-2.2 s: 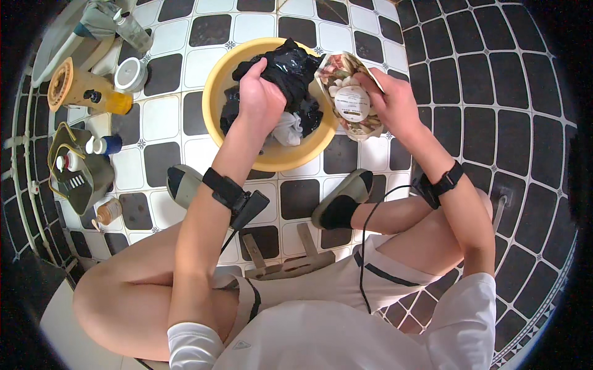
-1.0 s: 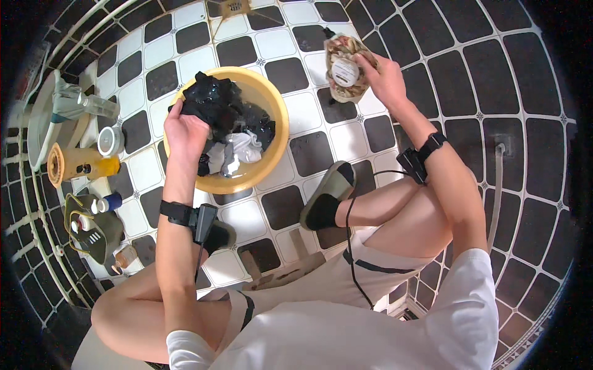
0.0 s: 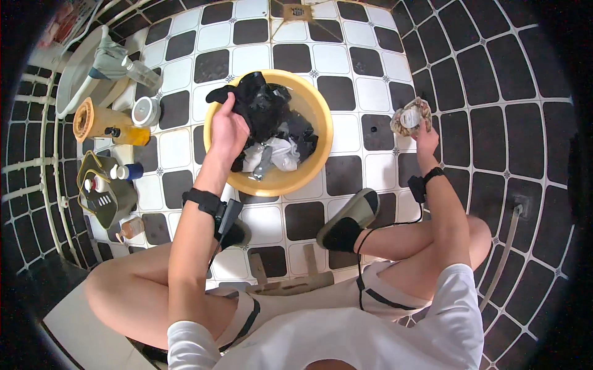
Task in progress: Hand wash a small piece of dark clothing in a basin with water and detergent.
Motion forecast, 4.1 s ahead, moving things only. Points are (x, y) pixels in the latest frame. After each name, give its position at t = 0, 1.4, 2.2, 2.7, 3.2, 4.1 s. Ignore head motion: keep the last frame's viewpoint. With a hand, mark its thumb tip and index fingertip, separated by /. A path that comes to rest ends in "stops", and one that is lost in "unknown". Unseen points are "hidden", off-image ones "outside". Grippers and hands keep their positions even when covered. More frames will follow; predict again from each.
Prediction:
black sock: (248, 111) (41, 231) (241, 126) (235, 142) (239, 139) (237, 145)
black sock: (263, 95) (53, 189) hidden hidden hidden hidden
white sock: (283, 154) (275, 157) (308, 116) (297, 134) (295, 135) (289, 130)
right hand: (420, 118)/(420, 122) (283, 162)/(282, 152) (306, 112)/(308, 102) (295, 126)/(298, 121) (303, 124)/(295, 124) (294, 135)/(300, 127)

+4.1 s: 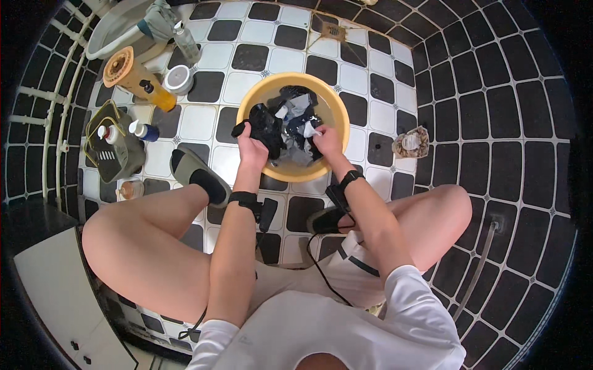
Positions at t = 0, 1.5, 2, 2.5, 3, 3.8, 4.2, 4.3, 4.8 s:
black sock: (263, 131) (264, 118) (267, 115) (260, 121) (270, 120) (264, 114) (268, 121) (274, 130) (271, 126)
white sock: (309, 130) (289, 133) (294, 126) (294, 113) (313, 107) (299, 123) (298, 113) (307, 112) (297, 120)
left hand: (248, 121)/(257, 116) (278, 116)/(277, 116) (283, 120)/(282, 119) (268, 117)/(268, 114) (255, 107)/(268, 101) (281, 115)/(282, 115) (271, 116)/(275, 115) (266, 116)/(274, 116) (264, 112)/(274, 108)
right hand: (310, 136)/(316, 131) (294, 111)/(292, 115) (299, 106)/(294, 111) (308, 96)/(295, 96) (329, 87)/(311, 90) (311, 98)/(299, 101) (316, 91)/(302, 91) (324, 89)/(309, 89) (303, 97)/(296, 103)

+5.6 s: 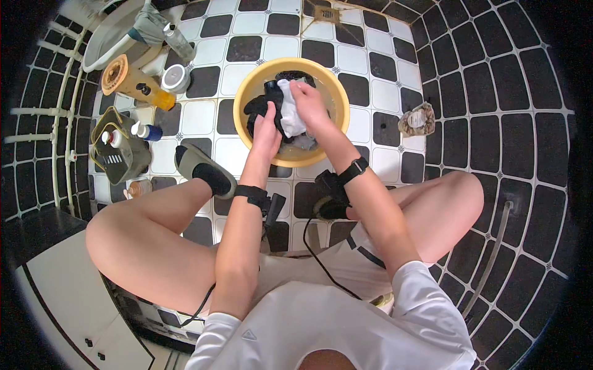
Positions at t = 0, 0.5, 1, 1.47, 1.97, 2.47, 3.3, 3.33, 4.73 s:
black sock: (263, 106) (268, 110) (266, 107) (266, 107) (259, 110) (245, 114) (247, 113) (246, 114) (260, 101)
black sock: hidden hidden (273, 93) (279, 95) (268, 92) (248, 86) (263, 69) stops
white sock: (291, 109) (290, 95) (301, 91) (310, 101) (297, 112) (279, 93) (281, 85) (279, 85) (287, 97)
left hand: (268, 101)/(277, 98) (263, 100)/(271, 97) (250, 94)/(265, 87) (246, 94)/(264, 87) (247, 88)/(259, 87) (227, 88)/(239, 88) (227, 91)/(243, 89) (227, 91)/(242, 90) (274, 92)/(279, 87)
right hand: (292, 82)/(284, 89) (303, 68)/(289, 72) (317, 66)/(300, 68) (320, 70)/(307, 77) (285, 89)/(276, 91) (260, 75)/(255, 79) (279, 60)/(271, 69) (279, 60)/(271, 69) (291, 80)/(289, 79)

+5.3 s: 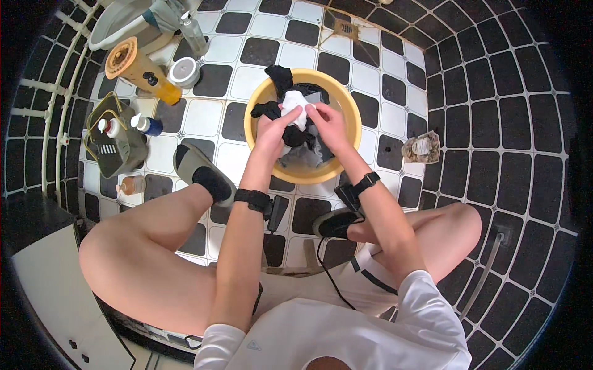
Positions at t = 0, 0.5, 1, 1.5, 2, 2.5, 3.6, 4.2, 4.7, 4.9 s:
black sock: (278, 118) (273, 113) (273, 107) (277, 108) (284, 113) (252, 117) (324, 132) (312, 130) (324, 132) (306, 134)
white sock: (295, 108) (295, 110) (301, 118) (310, 118) (323, 113) (275, 111) (320, 121) (322, 115) (325, 120) (312, 125)
left hand: (296, 106)/(294, 102) (298, 109)/(294, 104) (289, 103)/(287, 101) (304, 107)/(295, 101) (258, 98)/(301, 101) (268, 100)/(285, 100) (292, 133)/(305, 127) (266, 123)/(275, 128) (303, 118)/(314, 127) (291, 115)/(303, 122)
right hand: (308, 109)/(305, 109) (308, 111)/(306, 111) (309, 105)/(304, 105) (314, 105)/(311, 101) (323, 100)/(323, 98) (286, 143)/(284, 127) (338, 112)/(331, 106) (343, 113)/(340, 114) (350, 113)/(345, 109) (316, 119)/(321, 114)

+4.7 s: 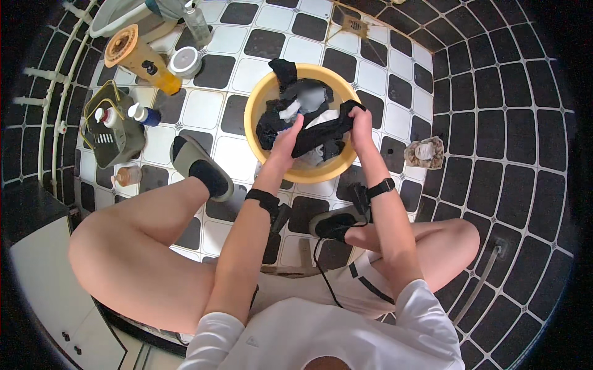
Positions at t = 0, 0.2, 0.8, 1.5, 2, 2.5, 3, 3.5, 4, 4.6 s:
black sock: (322, 131) (304, 133) (293, 130) (307, 137) (326, 131) (281, 144) (291, 137) (310, 133) (317, 126) (314, 124)
white sock: (323, 119) (310, 123) hidden hidden (319, 121) (314, 121) (309, 122) (303, 123) hidden hidden
left hand: (302, 116)/(312, 126) (288, 112)/(301, 120) (279, 117)/(289, 121) (286, 124)/(299, 125) (312, 129)/(309, 124) (268, 119)/(279, 119) (276, 120)/(289, 122) (286, 110)/(306, 111) (296, 111)/(299, 124) (306, 115)/(316, 127)
right hand: (349, 112)/(344, 108) (314, 118)/(320, 113) (283, 125)/(291, 128) (314, 118)/(320, 122) (357, 105)/(351, 107) (264, 135)/(271, 133) (282, 129)/(286, 129) (330, 113)/(328, 116) (330, 104)/(332, 103) (313, 116)/(316, 124)

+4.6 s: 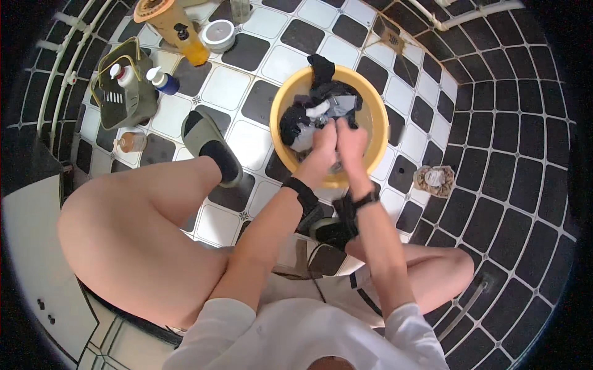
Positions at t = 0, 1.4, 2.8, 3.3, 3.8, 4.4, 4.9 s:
black sock: (337, 127) (336, 143) (328, 128) (337, 130) (343, 131) (289, 130) (328, 141)
left hand: (332, 116)/(338, 129) (329, 127)/(338, 131) (327, 117)/(331, 125) (322, 121)/(324, 131) (335, 120)/(334, 121) (277, 109)/(291, 115) (334, 135)/(326, 132)
right hand: (340, 118)/(340, 127) (343, 122)/(344, 125) (331, 124)/(336, 125) (326, 126)/(327, 128) (378, 112)/(367, 109) (284, 121)/(291, 133) (327, 126)/(329, 130)

